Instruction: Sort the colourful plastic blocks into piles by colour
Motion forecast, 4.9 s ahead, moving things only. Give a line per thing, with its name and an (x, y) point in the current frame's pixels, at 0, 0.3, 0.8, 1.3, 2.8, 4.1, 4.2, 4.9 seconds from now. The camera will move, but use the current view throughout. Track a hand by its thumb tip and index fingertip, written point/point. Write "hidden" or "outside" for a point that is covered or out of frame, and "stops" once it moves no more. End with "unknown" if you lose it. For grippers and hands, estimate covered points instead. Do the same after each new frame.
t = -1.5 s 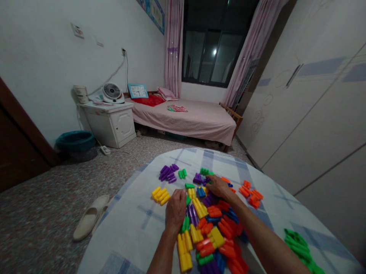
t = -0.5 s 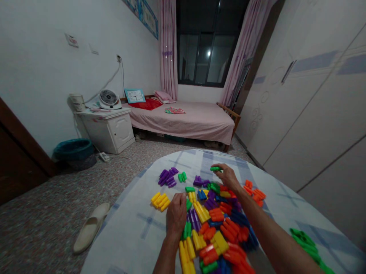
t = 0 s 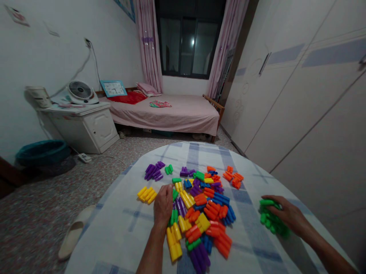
right hand: (269, 206)/(264, 200) (246, 189)/(241, 181) (192, 176)/(193, 172) (193, 177)/(192, 173) (172, 167)/(171, 162) (213, 181)/(209, 175) (194, 181)/(189, 175) (177, 179)/(174, 176)

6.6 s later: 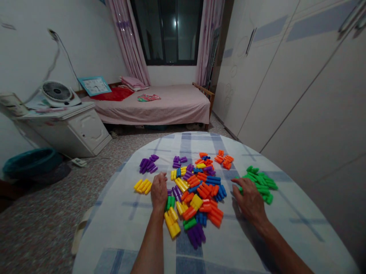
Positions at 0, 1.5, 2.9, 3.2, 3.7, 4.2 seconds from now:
orange block: (201, 193) (202, 194) (230, 154) (232, 157) (236, 161) (236, 161)
right hand: (236, 185)/(231, 182) (203, 198)/(200, 192) (228, 153)/(231, 154) (231, 153)/(231, 155) (204, 156)/(208, 155) (210, 158)/(208, 154)

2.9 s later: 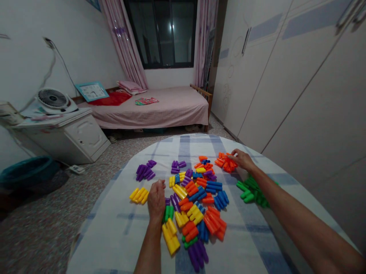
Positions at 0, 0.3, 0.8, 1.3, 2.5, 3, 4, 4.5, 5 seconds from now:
orange block: (230, 156) (233, 160) (238, 164) stops
bunch of blue blocks: (218, 193) (218, 193) (218, 193) (218, 193) (216, 193) (222, 201) (239, 204) (267, 224) (278, 243)
right hand: (229, 156)/(231, 156) (232, 156)/(232, 157) (203, 160)/(208, 158) (209, 162)/(208, 158) (215, 188)/(213, 180) (225, 204)/(216, 190) (242, 213)/(230, 194) (277, 236)/(253, 210) (268, 242)/(260, 221)

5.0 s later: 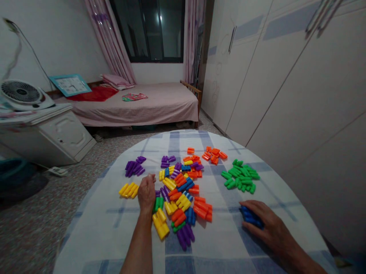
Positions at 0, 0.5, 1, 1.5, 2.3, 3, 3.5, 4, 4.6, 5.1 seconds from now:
pile of green blocks: (241, 177) (241, 177) (241, 177) (236, 174) (228, 173) stops
pile of orange blocks: (214, 155) (214, 155) (214, 155) (214, 155) (214, 155) (205, 153) stops
long blue block: (186, 185) (186, 185) (186, 185) (186, 185) (186, 185) (186, 185) (186, 185) (186, 185) (185, 186) (226, 186)
right hand: (245, 219)/(240, 203) (246, 219)/(246, 200) (253, 191)/(258, 174) (235, 179)/(239, 162) (216, 164)/(220, 150) (207, 158)/(204, 148) (188, 174)/(181, 169) (189, 164)/(185, 162) (188, 188)/(186, 179) (228, 188)/(228, 183)

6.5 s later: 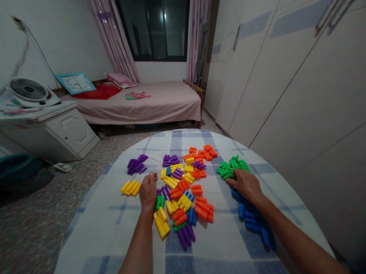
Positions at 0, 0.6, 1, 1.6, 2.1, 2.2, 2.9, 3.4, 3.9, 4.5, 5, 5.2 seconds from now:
purple block: (177, 174) (177, 174) (177, 174) (178, 173) (186, 164) (195, 161) (182, 156) (173, 152) hidden hidden hidden hidden
purple block: (198, 165) (198, 165) (198, 165) (198, 165) (198, 165) (198, 165) (184, 158) (173, 152) hidden hidden hidden hidden
bunch of purple blocks: (170, 160) (170, 160) (170, 160) (170, 160) (170, 160) (170, 160) (170, 160) (170, 160) (170, 160) (157, 158) (153, 155) hidden
left hand: (152, 173)/(157, 175) (153, 174)/(158, 175) (158, 175)/(162, 178) (173, 178)/(180, 170) (190, 165)/(191, 161) (198, 163)/(198, 160) (204, 167)/(203, 166) (176, 155)/(174, 151) (161, 155)/(158, 151) (161, 156)/(163, 155) (156, 160)/(160, 159) (155, 177)/(160, 173)
right hand: (227, 179)/(235, 180) (212, 179)/(207, 178) (214, 176)/(208, 178) (211, 176)/(205, 179) (212, 176)/(206, 179) (212, 175)/(206, 178) (212, 175)/(205, 178) stops

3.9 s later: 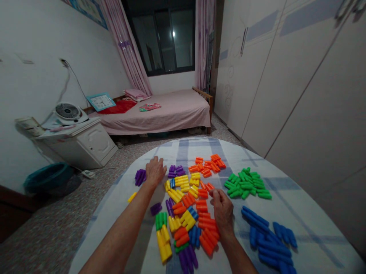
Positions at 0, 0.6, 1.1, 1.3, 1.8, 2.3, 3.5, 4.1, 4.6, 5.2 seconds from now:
bunch of purple blocks: (176, 171) (163, 169) (159, 166) hidden hidden hidden hidden hidden hidden hidden
small blue block: (173, 183) (173, 183) (173, 183) (173, 183) (173, 183) (173, 183) (172, 182) (173, 191) (172, 209) (172, 209)
green block: (161, 221) (161, 221) (161, 221) (161, 221) (161, 221) (161, 221) (161, 221) (161, 221) (166, 219) (182, 209)
left hand: (166, 166)/(163, 162) (166, 167)/(168, 166) (161, 171)/(165, 170) (159, 190)/(164, 185) (159, 209)/(165, 203) (173, 210)/(176, 209) (172, 188)/(174, 180) (176, 196)/(177, 185) (168, 223)/(166, 216) (187, 212)/(184, 201)
right hand: (215, 191)/(210, 195) (214, 191)/(209, 195) (214, 192)/(209, 195) (214, 192)/(209, 194) (213, 192)/(209, 194) (213, 192)/(209, 195) (212, 192)/(208, 195) (212, 192)/(207, 195) (212, 192)/(208, 195) (185, 208)/(182, 201)

